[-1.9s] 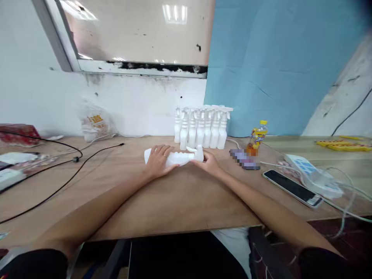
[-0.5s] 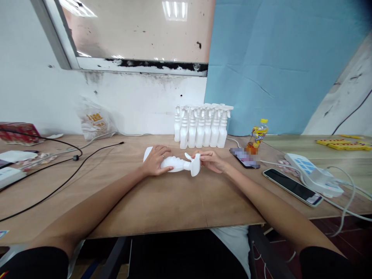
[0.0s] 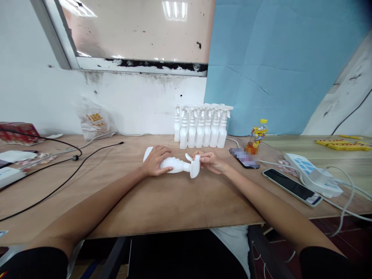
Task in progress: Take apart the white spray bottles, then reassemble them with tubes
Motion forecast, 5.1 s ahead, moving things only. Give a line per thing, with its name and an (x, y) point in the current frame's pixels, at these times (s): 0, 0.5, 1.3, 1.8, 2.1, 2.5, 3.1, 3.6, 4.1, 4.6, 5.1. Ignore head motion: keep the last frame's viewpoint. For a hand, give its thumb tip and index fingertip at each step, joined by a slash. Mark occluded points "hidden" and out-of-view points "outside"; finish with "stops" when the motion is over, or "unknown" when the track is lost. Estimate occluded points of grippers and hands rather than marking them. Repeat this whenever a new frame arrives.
white plastic bottle body: (164, 161) (165, 161) (164, 162) (164, 163) (164, 163) (164, 163) (164, 164) (164, 163) (164, 162) (163, 156) (147, 143)
white trigger spray head: (195, 166) (195, 166) (194, 169) (194, 170) (194, 170) (193, 171) (193, 172) (193, 170) (194, 168) (190, 154) (139, 114)
left hand: (172, 168)/(174, 158) (173, 168)/(174, 158) (172, 169)/(174, 159) (172, 170)/(173, 159) (172, 170)/(174, 159) (171, 170)/(174, 160) (171, 171)/(173, 161) (171, 170)/(173, 160) (172, 168)/(173, 159) (169, 156)/(168, 150) (147, 141)/(140, 136)
right hand: (199, 160)/(195, 161) (199, 159)/(195, 161) (200, 162)/(195, 161) (200, 164)/(194, 162) (200, 163)/(194, 161) (199, 165)/(194, 163) (199, 167)/(193, 167) (198, 164)/(193, 163) (199, 161)/(192, 159) (201, 156)/(192, 152) (190, 167)/(184, 166)

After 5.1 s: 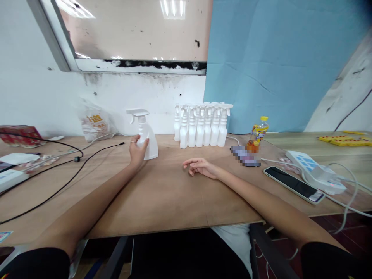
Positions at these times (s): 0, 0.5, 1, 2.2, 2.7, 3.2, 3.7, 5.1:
white plastic bottle body: (148, 143) (169, 134) (176, 135) (175, 135) (175, 135) (175, 135) (174, 136) (179, 169)
white trigger spray head: (138, 114) (168, 110) (176, 111) (175, 111) (175, 111) (175, 111) (175, 111) (208, 141)
left hand: (148, 141)/(140, 136) (174, 145)/(164, 130) (180, 146)/(170, 130) unknown

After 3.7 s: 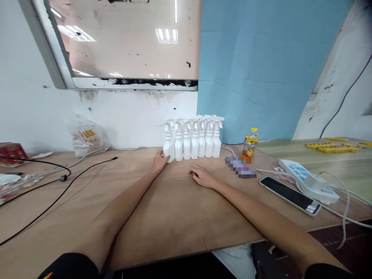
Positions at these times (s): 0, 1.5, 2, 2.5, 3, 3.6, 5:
white plastic bottle body: (169, 149) (173, 186) (172, 187) (149, 161) (134, 145) stops
white trigger spray head: (169, 125) (203, 154) (205, 153) (226, 141) (195, 161) (189, 164) (187, 169)
thin white dip tube: hidden hidden hidden hidden (199, 206) (219, 201) (225, 194)
right hand: (194, 174)/(189, 175) (203, 157)/(200, 156) (202, 158)/(199, 156) (218, 147)/(218, 144) (197, 167)/(195, 166) (196, 168)/(193, 168) (194, 169)/(193, 171)

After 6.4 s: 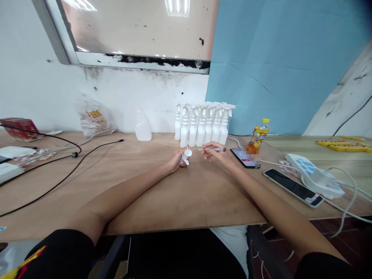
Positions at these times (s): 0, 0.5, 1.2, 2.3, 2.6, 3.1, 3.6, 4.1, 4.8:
white trigger spray head: (186, 156) (188, 158) (186, 158) (185, 158) (184, 156) (187, 156) (189, 157) (190, 163) (190, 163)
slim metal pick tool: (214, 150) (206, 158) (205, 158) (209, 155) (206, 158) (202, 163) (213, 156) (215, 152) (215, 153)
small white ring washer: hidden hidden hidden hidden hidden hidden (199, 163) (210, 161) (211, 161)
left hand: (190, 146)/(188, 155) (192, 149)/(189, 154) (189, 147)/(188, 155) (190, 149)/(187, 158) (187, 147)/(187, 157) (190, 148)/(189, 153) (191, 153)/(188, 154) (187, 150)/(185, 152) (180, 140)/(180, 133)
right hand: (206, 148)/(205, 148) (198, 156)/(201, 160) (197, 157)/(197, 161) (199, 152)/(196, 158) (197, 155)/(192, 159) (196, 160)/(191, 162) (204, 157)/(204, 163) (210, 154)/(214, 159) (211, 154)/(214, 158)

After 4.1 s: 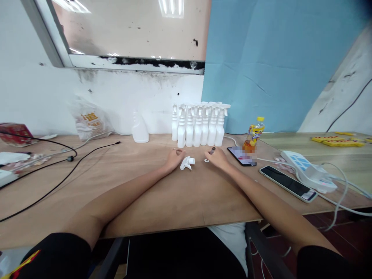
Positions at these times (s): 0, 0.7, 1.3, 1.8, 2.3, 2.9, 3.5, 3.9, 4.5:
white plastic bottle body: (174, 129) (174, 128) (159, 138) (178, 165) (177, 161) (179, 158) (178, 158) (177, 157) (156, 135)
white trigger spray head: (174, 108) (175, 108) (155, 106) (208, 143) (207, 152) (207, 143) (205, 140) (207, 139) (227, 131)
left hand: (185, 151)/(182, 152) (178, 141)/(177, 134) (156, 146)/(152, 138) (164, 161)/(171, 153) (173, 171)/(172, 150) (176, 169)/(174, 151) (175, 168)/(174, 149) (169, 166)/(173, 149) (164, 140)/(150, 133)
right hand: (207, 153)/(211, 158) (208, 153)/(211, 157) (205, 145)/(202, 144) (207, 142)/(207, 146) (200, 150)/(202, 154) (201, 151)/(206, 143) (201, 150)/(204, 143) (203, 146)/(202, 140) (225, 135)/(225, 137)

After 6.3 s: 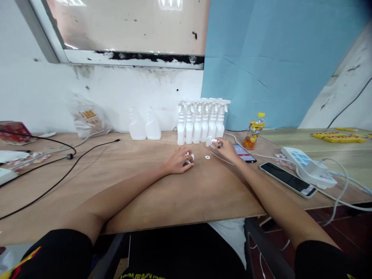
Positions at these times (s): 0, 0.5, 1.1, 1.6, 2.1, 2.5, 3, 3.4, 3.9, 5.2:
white trigger spray head: (188, 158) (186, 151) hidden hidden hidden hidden hidden (183, 152) (183, 152) hidden
white trigger spray head: (212, 142) (194, 150) (184, 152) (185, 154) (183, 154) (183, 153) (191, 160) (190, 164) stops
white spray bottle: (181, 126) (181, 126) (181, 126) (181, 126) (181, 126) (181, 126) (181, 126) (181, 126) (178, 127) (192, 150)
thin white dip tube: (228, 160) hidden hidden (235, 166) (235, 166) (235, 166) hidden hidden hidden hidden
slim metal pick tool: (219, 145) (207, 151) (210, 147) (209, 149) (205, 151) (202, 161) (216, 146) (215, 145) (216, 146) hidden
left hand: (193, 165)/(192, 163) (196, 155)/(191, 145) (184, 142)/(185, 153) (188, 146)/(189, 155) (185, 145)/(185, 158) (185, 142)/(185, 155) (196, 159)/(189, 160) (184, 145)/(182, 141) (181, 139)/(176, 136) (178, 148)/(182, 151)
right hand: (213, 143)/(212, 143) (197, 150)/(196, 151) (202, 144)/(201, 147) (200, 142)/(201, 149) (197, 145)/(196, 151) (191, 157)/(188, 157) (208, 143)/(207, 148) (209, 143)/(207, 148) (207, 141)/(206, 145) (213, 136)/(213, 136)

